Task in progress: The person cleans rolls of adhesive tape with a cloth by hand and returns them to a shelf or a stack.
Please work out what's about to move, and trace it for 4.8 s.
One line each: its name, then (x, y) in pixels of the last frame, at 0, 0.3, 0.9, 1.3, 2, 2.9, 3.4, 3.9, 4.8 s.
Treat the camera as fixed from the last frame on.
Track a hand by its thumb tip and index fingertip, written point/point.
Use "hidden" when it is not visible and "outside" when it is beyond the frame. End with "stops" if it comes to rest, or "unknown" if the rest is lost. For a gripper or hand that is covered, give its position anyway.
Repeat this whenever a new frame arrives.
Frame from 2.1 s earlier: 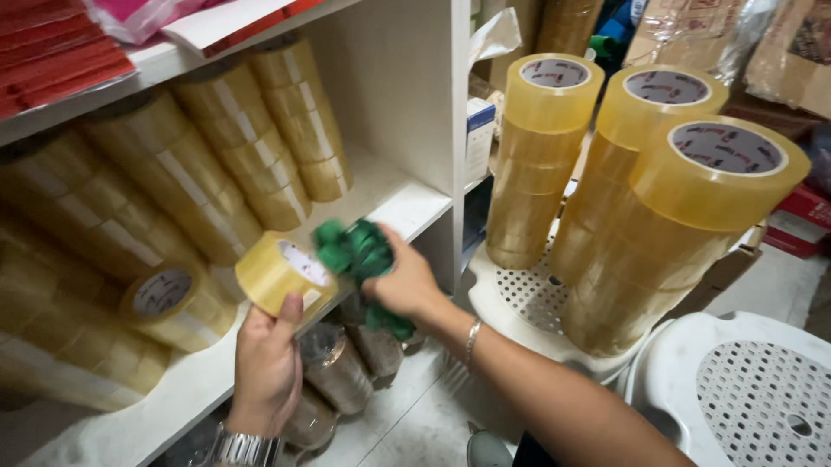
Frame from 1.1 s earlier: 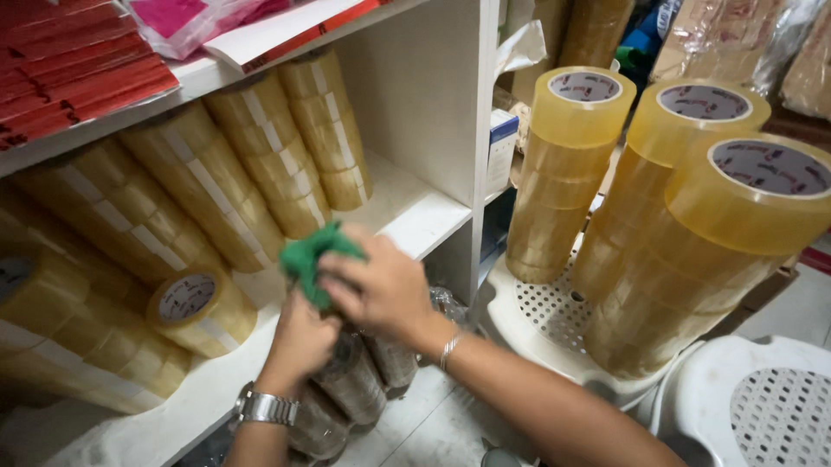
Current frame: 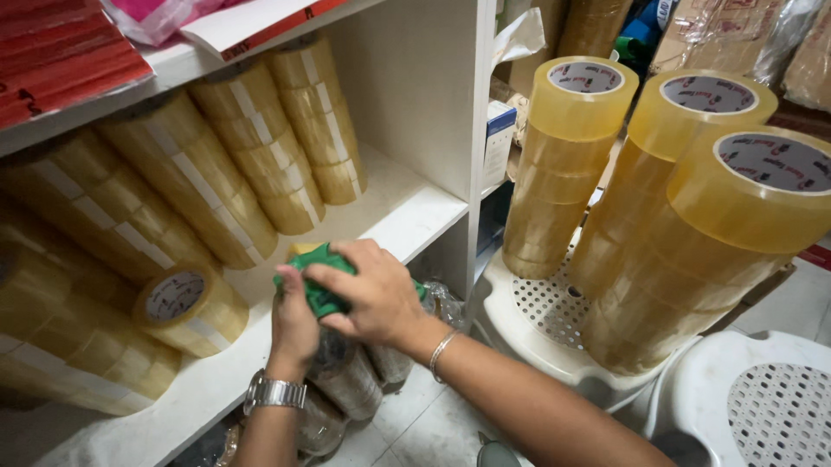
green cloth: (321, 279) (335, 250) (330, 273) (371, 257) (388, 281) (377, 302) (351, 310) (323, 279) (392, 263)
roll of clear yellowish tape: (304, 259) (315, 279) (316, 262) (340, 304) (326, 286) (322, 257) (277, 253) (288, 253) (352, 282)
left hand: (276, 262)/(333, 271) (298, 281)/(330, 302) (292, 263)/(337, 297) (269, 283)/(364, 316) (200, 306)/(323, 278) (251, 266)/(302, 247) (206, 286)/(275, 233) (258, 269)/(321, 240) (405, 320)/(372, 304)
right hand: (314, 327)/(306, 273) (335, 283)/(333, 236) (321, 306)/(320, 255) (366, 253)/(356, 233) (376, 251)/(366, 248) (374, 253)/(365, 252) (342, 279)/(343, 256) (314, 321)/(312, 273) (382, 244)/(371, 218)

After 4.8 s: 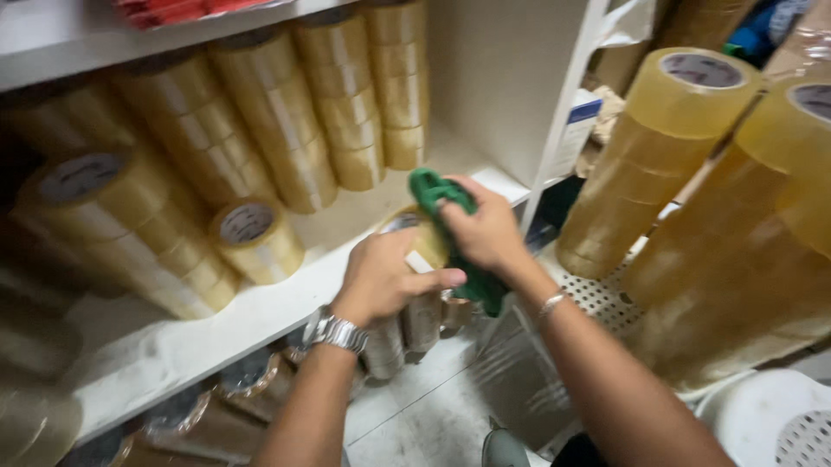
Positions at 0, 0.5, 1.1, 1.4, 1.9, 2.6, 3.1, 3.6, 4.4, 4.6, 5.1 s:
green cloth: (452, 233) (475, 254) (471, 257) (468, 256) (468, 259) (463, 259) (463, 263) (461, 263) (387, 282) (386, 296) (399, 295)
roll of clear yellowish tape: (415, 243) (434, 254) (288, 192) (247, 193) (253, 203) (253, 205) (238, 210) stops
left hand: (464, 287)/(430, 267) (452, 307)/(440, 277) (298, 238)/(294, 222) (257, 231)/(257, 211) (256, 237)/(256, 217) (277, 235)/(260, 205) (146, 201)/(128, 187) (145, 204)/(133, 186) (409, 313)/(404, 288) (408, 315)/(389, 282) (418, 305)/(399, 282)
right hand: (446, 213)/(439, 186) (461, 212)/(451, 204) (456, 220)/(451, 210) (456, 221)/(450, 211) (450, 223)/(447, 212) (451, 225)/(444, 223) (450, 229)/(444, 227) (450, 226)/(445, 224) (370, 292)/(375, 233) (419, 263)/(429, 198) (765, 240)/outside

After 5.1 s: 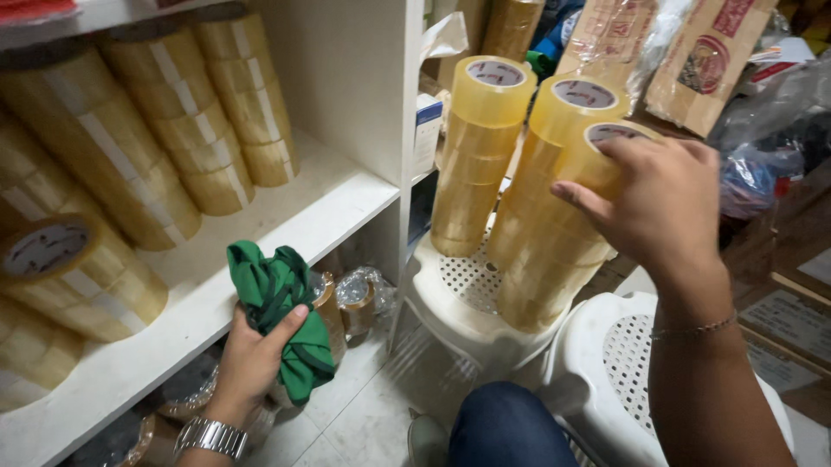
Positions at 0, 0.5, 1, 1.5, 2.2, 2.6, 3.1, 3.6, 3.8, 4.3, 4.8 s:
green cloth: (283, 311) (287, 320) (310, 284) (308, 299) (316, 326) (355, 252) (257, 301) (255, 294) (280, 257) (251, 296) (244, 304)
roll of clear yellowish tape: (610, 158) (602, 156) (597, 145) (316, 164) (292, 266) (262, 297) (252, 279) (249, 280) (282, 308) (262, 324) (270, 321)
left hand: (304, 316)/(282, 299) (309, 323)/(282, 307) (333, 300)/(321, 277) (297, 275)/(253, 238) (284, 300)/(293, 273) (284, 320)/(282, 308) (286, 355)/(286, 320) (300, 336)/(294, 314) (316, 338)/(295, 315) (288, 340)/(282, 325) (279, 354)/(285, 352)
right hand: (554, 199)/(595, 152) (546, 217)/(584, 167) (539, 204)/(590, 182) (334, 238)/(331, 194) (303, 323)/(337, 211) (354, 272)/(370, 209) (260, 348)/(249, 299) (245, 344)/(244, 283) (262, 267)/(269, 234) (247, 327)/(237, 272) (254, 344)/(232, 288)

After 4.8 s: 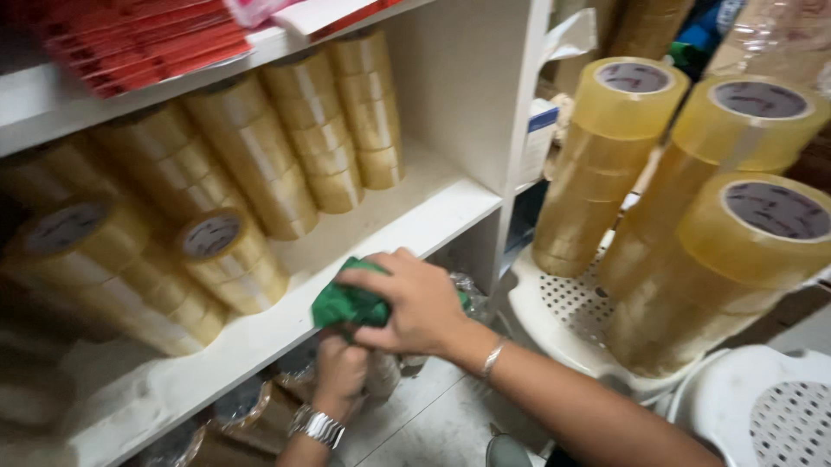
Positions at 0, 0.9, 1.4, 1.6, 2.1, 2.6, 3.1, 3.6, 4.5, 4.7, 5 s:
green cloth: (351, 301) (401, 276) (397, 271) (412, 290) (420, 300) (408, 302) (388, 303) (399, 253) (444, 271) (441, 295) (432, 273)
roll of clear yellowish tape: (371, 318) (384, 316) (373, 319) (374, 312) (366, 262) (364, 248) (329, 261) (363, 277) (413, 294) (414, 296) (384, 271)
left hand: (374, 349)/(379, 347) (396, 323)/(394, 330) (381, 317)/(390, 330) (377, 325)/(382, 342) (324, 256)/(369, 288) (304, 272)/(367, 232) (348, 262)/(356, 233) (440, 324)/(418, 293) (438, 332)/(408, 337) (422, 331)/(409, 326) (362, 302)/(367, 269)
right hand: (356, 339)/(343, 286) (380, 276)/(379, 261) (381, 275)/(382, 245) (390, 268)/(383, 267) (388, 242)/(365, 307) (392, 252)/(361, 262) (385, 271)/(392, 240) (392, 263)/(393, 228) (418, 245)/(414, 260) (426, 259)/(415, 278) (430, 231)/(406, 244)

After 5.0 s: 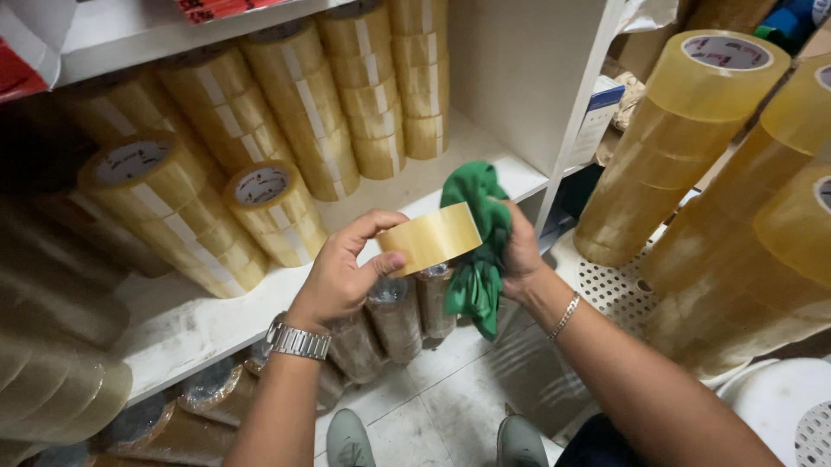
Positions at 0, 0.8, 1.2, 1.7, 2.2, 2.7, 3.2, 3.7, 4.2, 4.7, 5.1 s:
green cloth: (478, 246) (451, 241) (462, 240) (467, 238) (465, 240) (461, 246) (458, 246) (461, 246) (451, 249) (462, 265) (449, 285)
roll of clear yellowish tape: (430, 239) (391, 220) (298, 164) (253, 171) stops
roll of clear yellowish tape: (718, 73) (718, 73) (718, 73) (718, 73) (718, 73) (718, 73) (718, 73) (718, 73) (718, 73) (718, 73) (686, 70)
left hand: (408, 266)/(415, 234) (391, 255)/(379, 220) (295, 207)/(278, 188) (237, 197)/(246, 176) (237, 205)/(251, 173) (186, 204)/(171, 160) (198, 205)/(143, 176) (187, 207)/(128, 179) (407, 271)/(377, 217) (477, 281)/(472, 266) (461, 293)/(458, 280)
right hand: (481, 204)/(453, 215) (455, 213)/(468, 184) (469, 207)/(472, 192) (476, 207)/(478, 195) (473, 206)/(475, 198) (469, 213)/(473, 204) (467, 215)/(469, 200) (468, 212)/(470, 196) (458, 213)/(471, 189) (538, 169)/(549, 112) (635, 123)/(682, 72)

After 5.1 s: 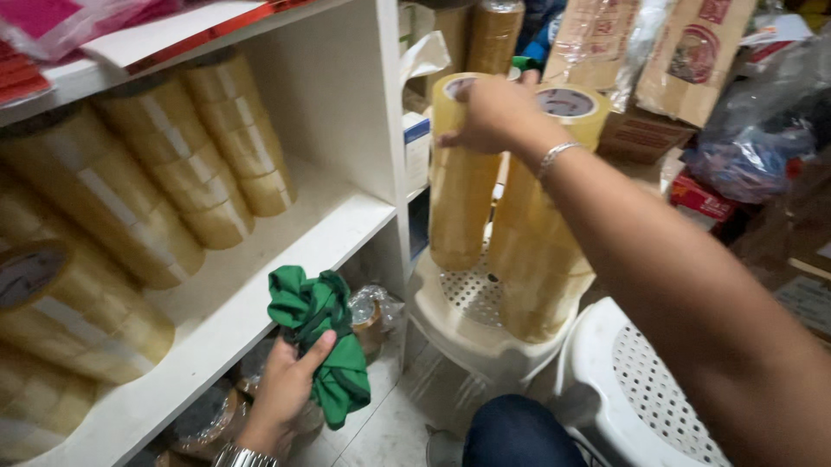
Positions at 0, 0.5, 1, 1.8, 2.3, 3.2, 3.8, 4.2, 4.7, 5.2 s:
green cloth: (321, 335) (325, 338) (302, 352) (354, 263) (256, 347) (258, 325) (270, 318) (335, 313) (345, 351) (317, 365)
roll of clear yellowish tape: (465, 101) (437, 93) (236, 270) (253, 323) (237, 309) (240, 307) (240, 306) (281, 336) (245, 333) (211, 313)
left hand: (333, 340)/(330, 326) (319, 330)/(266, 311) (202, 338)/(250, 289) (292, 338)/(276, 317) (286, 373)/(264, 302) (286, 354)/(290, 331) (298, 345)/(288, 305) (310, 340)/(314, 340) (231, 335)/(270, 332) (194, 352)/(214, 294)
right hand: (435, 151)/(458, 105) (401, 148)/(417, 108) (277, 316)/(266, 296) (343, 280)/(359, 221) (302, 366)/(259, 361) (291, 373)/(244, 360) (274, 356)/(261, 339) (292, 283)/(290, 283) (304, 294)/(288, 338) (282, 326)/(270, 341)

